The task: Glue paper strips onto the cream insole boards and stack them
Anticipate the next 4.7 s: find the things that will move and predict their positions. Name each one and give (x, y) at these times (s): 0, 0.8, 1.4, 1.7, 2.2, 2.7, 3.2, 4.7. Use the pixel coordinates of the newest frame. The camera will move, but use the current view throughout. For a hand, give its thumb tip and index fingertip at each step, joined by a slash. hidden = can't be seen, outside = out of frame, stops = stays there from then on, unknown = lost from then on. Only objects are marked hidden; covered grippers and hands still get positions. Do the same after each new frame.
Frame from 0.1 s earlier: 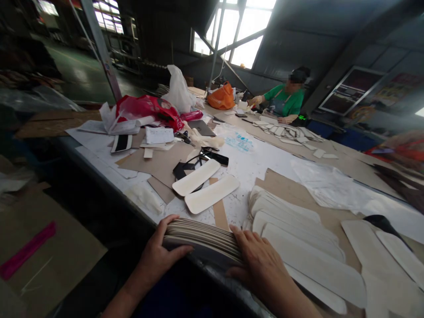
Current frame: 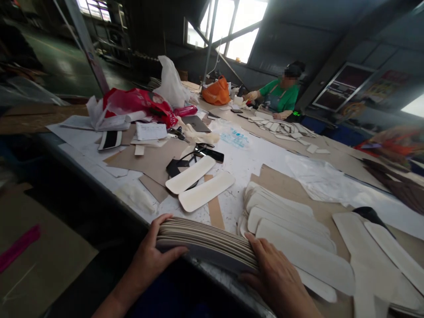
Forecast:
thick stack of cream insole boards: (207, 245) (217, 249) (212, 247) (220, 248) (225, 248) stops
left hand: (182, 242)/(170, 217) (205, 246)/(227, 228) (206, 246)/(224, 229) (208, 245)/(226, 228) (204, 243)/(230, 230) (204, 245)/(230, 229) (201, 241)/(233, 228) (201, 247)/(226, 228)
right hand: (246, 272)/(242, 236) (250, 281)/(260, 247) (278, 316)/(280, 291) (277, 314)/(279, 291) (281, 303)/(282, 291) (280, 301)/(281, 293) (272, 312)/(278, 289) (272, 300)/(276, 271)

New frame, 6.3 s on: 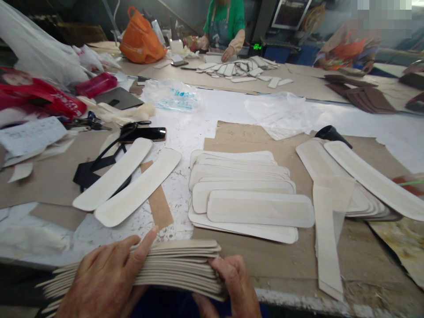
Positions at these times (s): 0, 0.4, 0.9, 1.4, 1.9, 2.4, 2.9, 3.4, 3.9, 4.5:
right hand: (206, 289)/(210, 264) (204, 286)/(211, 263) (198, 309)/(211, 266) (228, 285)/(212, 266) (227, 285)/(212, 267) (223, 289)/(212, 273) (224, 294)/(214, 272) (224, 294)/(211, 269) stops

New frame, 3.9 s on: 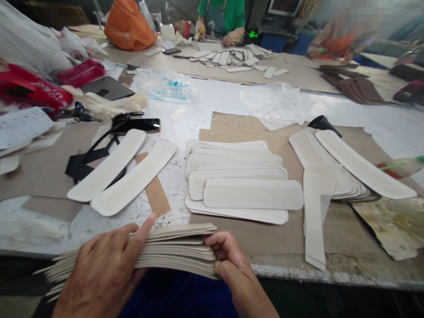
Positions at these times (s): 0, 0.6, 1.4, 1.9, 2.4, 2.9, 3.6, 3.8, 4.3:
thick stack of cream insole boards: (140, 249) (138, 252) (139, 252) (139, 253) (140, 251) (140, 257) (141, 265) stops
single cream insole board: (253, 193) (253, 193) (253, 193) (253, 193) (253, 193) (253, 193) (252, 195) (244, 206) (165, 220)
right hand: (219, 268)/(208, 246) (219, 270)/(207, 246) (219, 270)/(208, 247) (218, 267)/(206, 245) (215, 263)/(202, 247) (249, 192)/(252, 176) (249, 200)/(253, 180) (252, 202)/(257, 200) (179, 214)/(181, 215)

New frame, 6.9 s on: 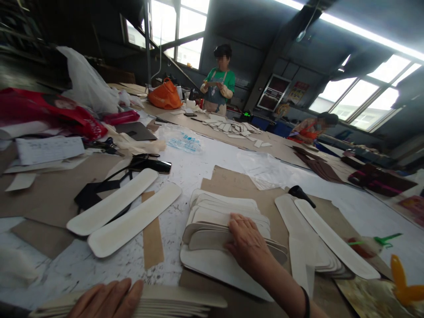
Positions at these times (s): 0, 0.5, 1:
small bunch of cream insole boards: (232, 240) (231, 239) (232, 252)
right hand: (232, 243)/(228, 230) (231, 242)/(229, 233) (235, 244)/(229, 248)

